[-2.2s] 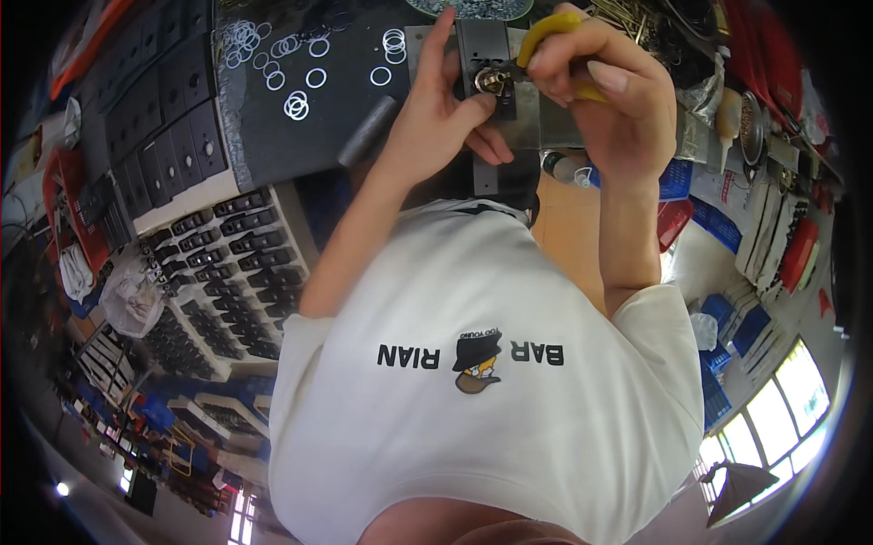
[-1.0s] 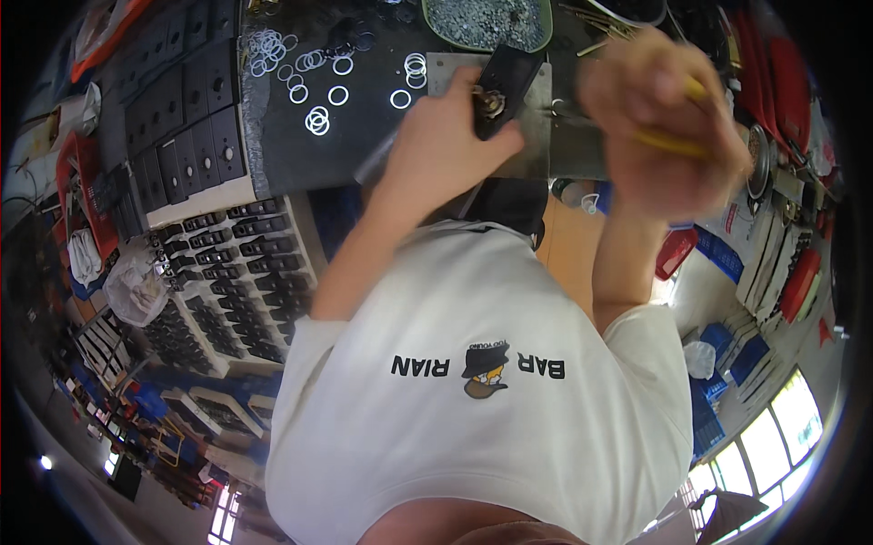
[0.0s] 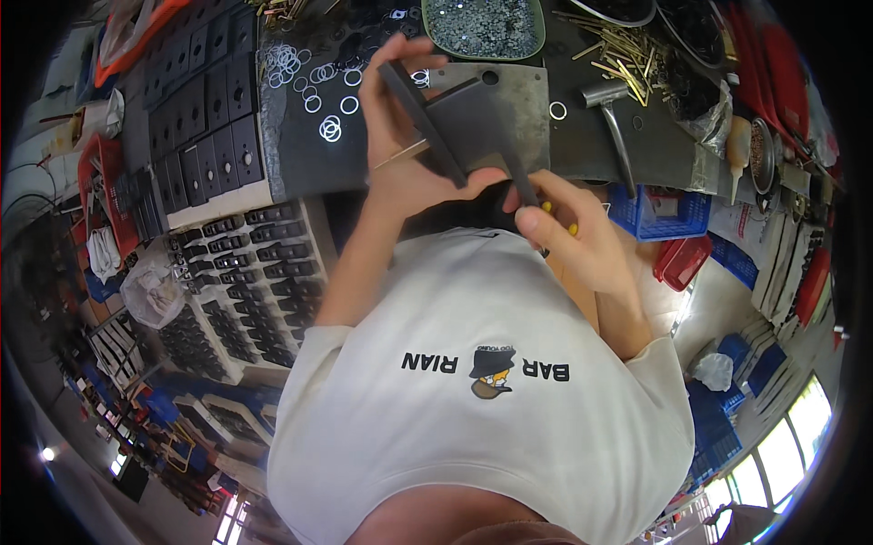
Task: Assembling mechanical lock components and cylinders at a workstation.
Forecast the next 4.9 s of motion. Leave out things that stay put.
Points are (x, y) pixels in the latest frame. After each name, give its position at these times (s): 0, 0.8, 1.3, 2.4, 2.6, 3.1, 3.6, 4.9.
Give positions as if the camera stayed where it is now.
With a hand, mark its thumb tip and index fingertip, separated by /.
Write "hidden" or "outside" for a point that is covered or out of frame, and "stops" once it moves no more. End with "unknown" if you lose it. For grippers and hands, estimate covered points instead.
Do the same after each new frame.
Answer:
black door handle assembly with backplate and brass spindle: (457, 125) (466, 148) (480, 133) (449, 123) (450, 116) (168, 298) (195, 290) hidden
yellow-handled pliers: (559, 218) (568, 207) (575, 209) (564, 199) (553, 204) (614, 134) (623, 131) (569, 107)
left hand: (505, 172)/(394, 36) (506, 186)/(430, 71) (517, 197)/(430, 48) (456, 149)/(466, 85) (465, 146)/(465, 105) (183, 286)/(188, 288) (198, 291)/(202, 294) outside
right hand: (515, 215)/(505, 202) (519, 174)/(500, 127) (523, 171)/(510, 119) (518, 221)/(529, 197) (506, 215)/(511, 192) (637, 89)/(605, 95) (655, 85)/(610, 78) (568, 101)/(548, 98)

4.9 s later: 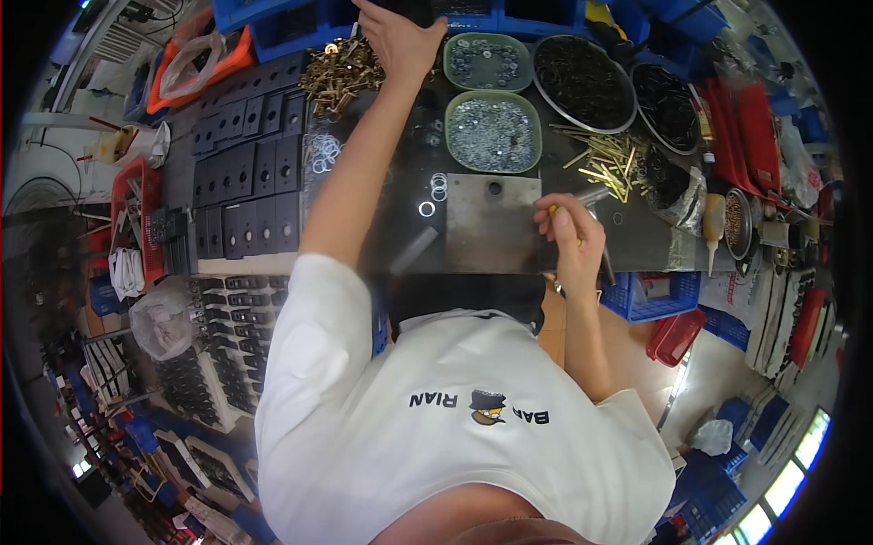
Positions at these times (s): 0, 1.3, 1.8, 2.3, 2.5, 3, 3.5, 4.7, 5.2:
yellow-handled pliers: (555, 214) (572, 223) (565, 218) (564, 216) (571, 219) (596, 205) (575, 219) hidden (542, 251)
smartphone with pink screen: (416, 10) (411, 26) (410, 17) (410, 26) (408, 46) stops
left hand: (442, 23)/(353, 4) (409, 36)/(380, 1) (415, 42)/outside (406, 45)/(371, 2) (356, 133)/(344, 99) (223, 383)/(222, 383) (224, 344)/(214, 362) (485, 257)/(485, 225) (480, 255)/(486, 227)
right hand: (554, 210)/(540, 207) (585, 207)/(561, 200) (574, 199)/(553, 194) (572, 196)/(552, 190) (584, 198)/(562, 192) (611, 179)/(585, 166) (593, 202)/(576, 191) (673, 109)/(677, 106) (503, 238)/(506, 223)

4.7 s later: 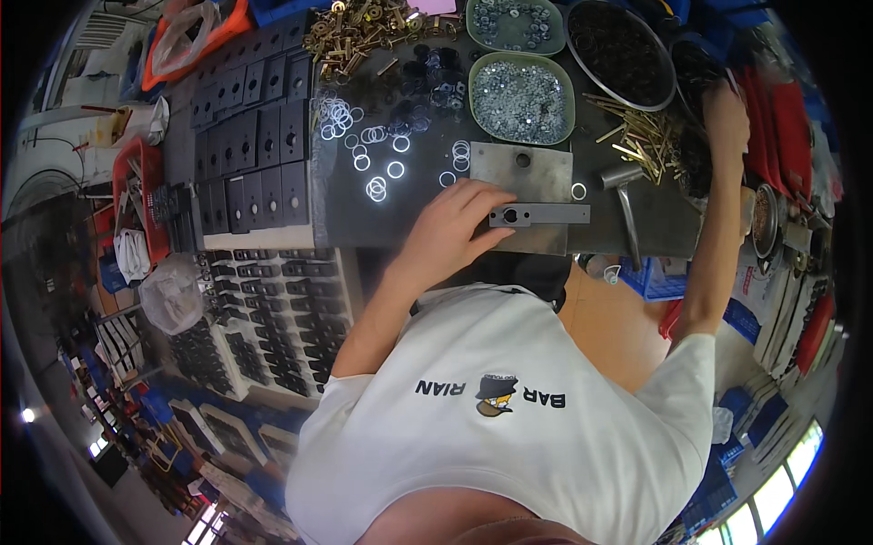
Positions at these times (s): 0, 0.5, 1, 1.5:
dark gray lever handle: (539, 214) (529, 215) (518, 216) (516, 212)
small black insert: hidden (533, 204) (512, 215) (512, 209)
right hand: (710, 92)/(715, 90) (530, 217)/(534, 200) (511, 223)/(521, 211) (509, 220)/(518, 209)

